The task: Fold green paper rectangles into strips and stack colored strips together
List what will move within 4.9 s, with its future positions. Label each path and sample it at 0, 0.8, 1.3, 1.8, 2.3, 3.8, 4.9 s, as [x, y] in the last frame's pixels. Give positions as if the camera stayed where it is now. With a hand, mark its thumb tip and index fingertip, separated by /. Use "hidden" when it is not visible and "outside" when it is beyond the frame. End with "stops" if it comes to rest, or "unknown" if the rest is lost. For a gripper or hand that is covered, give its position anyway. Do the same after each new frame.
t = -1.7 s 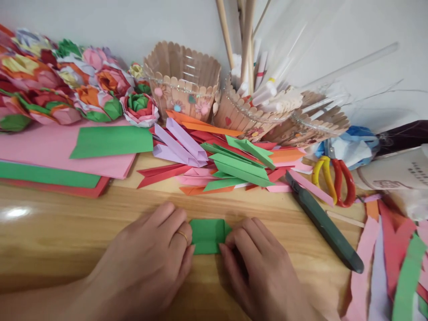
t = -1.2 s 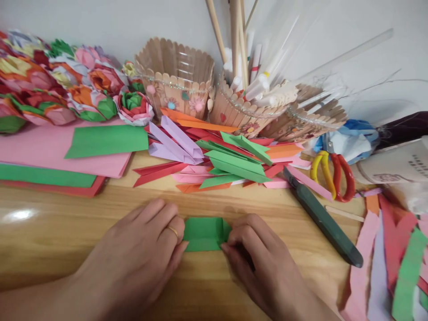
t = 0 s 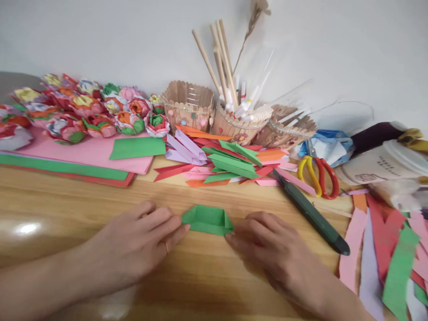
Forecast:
green paper rectangle: [207, 220] [199, 232] [199, 233] [202, 231] [201, 227] [206, 220] [204, 220]
left hand: [180, 234]/[185, 232] [194, 210]/[201, 225] [180, 227]/[192, 229] [190, 243]/[186, 242] [184, 229]/[183, 241] [187, 238]/[199, 231] [178, 250]/[195, 235]
right hand: [247, 250]/[226, 245] [226, 238]/[212, 228] [221, 242]/[210, 224] [223, 239]/[217, 232] [222, 229]/[216, 232] [229, 223]/[219, 219] [232, 246]/[213, 219]

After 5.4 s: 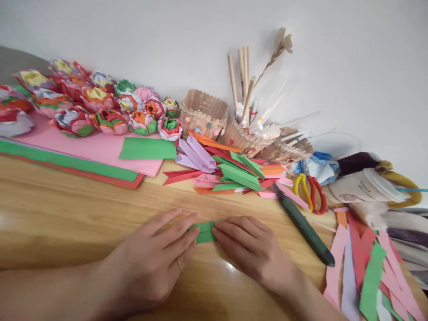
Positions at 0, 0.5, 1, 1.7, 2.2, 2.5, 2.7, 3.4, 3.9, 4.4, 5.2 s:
green paper rectangle: [204, 233] [203, 229] [202, 229] [208, 227] [207, 222] [208, 224] [211, 226] [238, 185] [235, 185] [234, 179] [234, 179]
green paper rectangle: [148, 149] [148, 149] [148, 149] [148, 149] [148, 149] [148, 149] [148, 149] [148, 149] [151, 146] [198, 202] [211, 234]
left hand: [190, 253]/[199, 246] [198, 233]/[198, 241] [186, 222]/[183, 230] [180, 236]/[195, 230] [192, 227]/[188, 229] [201, 223]/[199, 227] [204, 221]/[203, 228] [190, 186]/[202, 176] [132, 156]/[151, 157] [169, 219]/[194, 212] [192, 246]/[189, 255]
right hand: [219, 244]/[210, 236] [218, 229]/[214, 234] [217, 221]/[215, 228] [222, 215]/[226, 217] [213, 224]/[216, 221] [212, 225]/[217, 226] [222, 234]/[212, 239] [273, 204]/[251, 187] [263, 200]/[241, 190] [229, 232]/[218, 208] [236, 247]/[227, 247]

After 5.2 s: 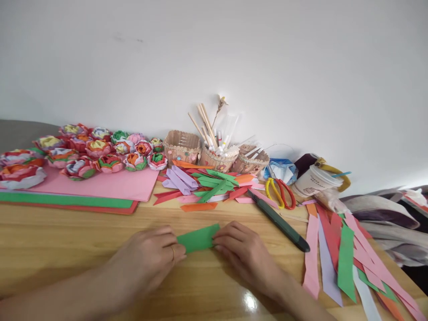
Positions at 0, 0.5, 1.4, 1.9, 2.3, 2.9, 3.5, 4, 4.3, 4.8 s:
green paper rectangle: [198, 239] [197, 237] [197, 235] [198, 235] [196, 235] [196, 235] [202, 235] [191, 237] [190, 236] [195, 236]
left hand: [181, 248]/[181, 261] [178, 237]/[185, 235] [180, 226]/[181, 242] [177, 232]/[173, 244] [177, 229]/[172, 240] [176, 230]/[178, 242] [177, 241]/[206, 242] [165, 258]/[179, 249] [163, 259]/[179, 248] [154, 259]/[177, 248]
right hand: [218, 244]/[212, 248] [215, 228]/[216, 234] [211, 225]/[214, 233] [213, 226]/[213, 223] [213, 224]/[212, 224] [214, 226]/[212, 226] [226, 232]/[216, 224] [206, 278]/[204, 235] [184, 313]/[193, 239] [218, 284]/[216, 238]

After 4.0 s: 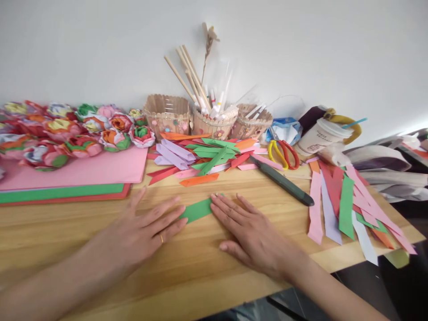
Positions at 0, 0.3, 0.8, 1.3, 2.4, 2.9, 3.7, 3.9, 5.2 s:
green paper rectangle: [197, 210] [195, 211] [200, 209] [213, 212] [218, 204] [215, 202] [214, 200] [214, 200] [222, 244]
left hand: [172, 235]/[187, 224] [171, 236]/[186, 222] [161, 238]/[183, 224] [204, 229]/[200, 203] [208, 229]/[206, 231] [202, 241]/[208, 237] [207, 226]/[204, 233] [206, 227]/[204, 231] [200, 228]/[207, 218]
right hand: [218, 245]/[210, 207] [200, 279]/[199, 212] [230, 247]/[223, 207] [230, 213]/[226, 193] [228, 230]/[219, 230] [220, 218]/[219, 223] [218, 215]/[219, 218] [219, 214]/[217, 217] [221, 217]/[214, 218]

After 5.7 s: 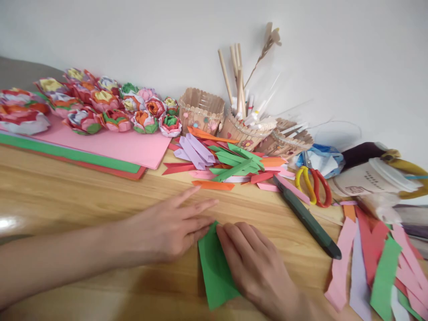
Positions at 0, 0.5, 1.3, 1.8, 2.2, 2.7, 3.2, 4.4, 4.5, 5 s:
green paper rectangle: [217, 267] [219, 267] [217, 241] [216, 225] [214, 223] [215, 222] [213, 243] [216, 260] stops
left hand: [205, 236]/[212, 230] [204, 240]/[215, 229] [205, 237]/[216, 232] [198, 260]/[200, 261] [195, 257]/[192, 267] [200, 251]/[201, 258] [201, 240]/[203, 240] [198, 239]/[209, 236] stops
right hand: [229, 244]/[217, 239] [229, 241]/[217, 237] [229, 257]/[224, 268] [222, 243]/[221, 250] [223, 239]/[220, 247] [221, 238]/[220, 241] [213, 271]/[204, 256] [223, 239]/[216, 240] [225, 240]/[217, 242] [224, 239]/[215, 236]

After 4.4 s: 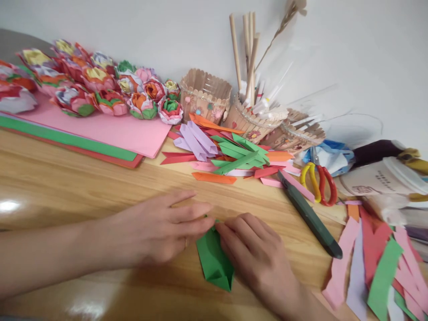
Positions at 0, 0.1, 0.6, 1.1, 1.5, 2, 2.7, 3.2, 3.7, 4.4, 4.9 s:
green paper rectangle: [215, 255] [214, 255] [215, 256] [212, 223] [213, 230] [211, 220] [211, 214] stops
left hand: [196, 233]/[208, 230] [195, 235]/[209, 229] [194, 236]/[211, 230] [192, 226]/[197, 217] [197, 230]/[194, 230] [195, 226]/[193, 230] [195, 214]/[193, 227] [197, 208]/[193, 225] [198, 210]/[189, 222] [194, 212]/[186, 222] [178, 232]/[196, 236]
right hand: [223, 235]/[215, 234] [225, 236]/[216, 236] [224, 235]/[215, 230] [266, 229]/[249, 225] [244, 238]/[231, 229] [227, 242]/[224, 219] [230, 225]/[227, 235] [229, 222]/[227, 232] [231, 221]/[224, 227] [235, 231]/[221, 230] [245, 241]/[228, 232]

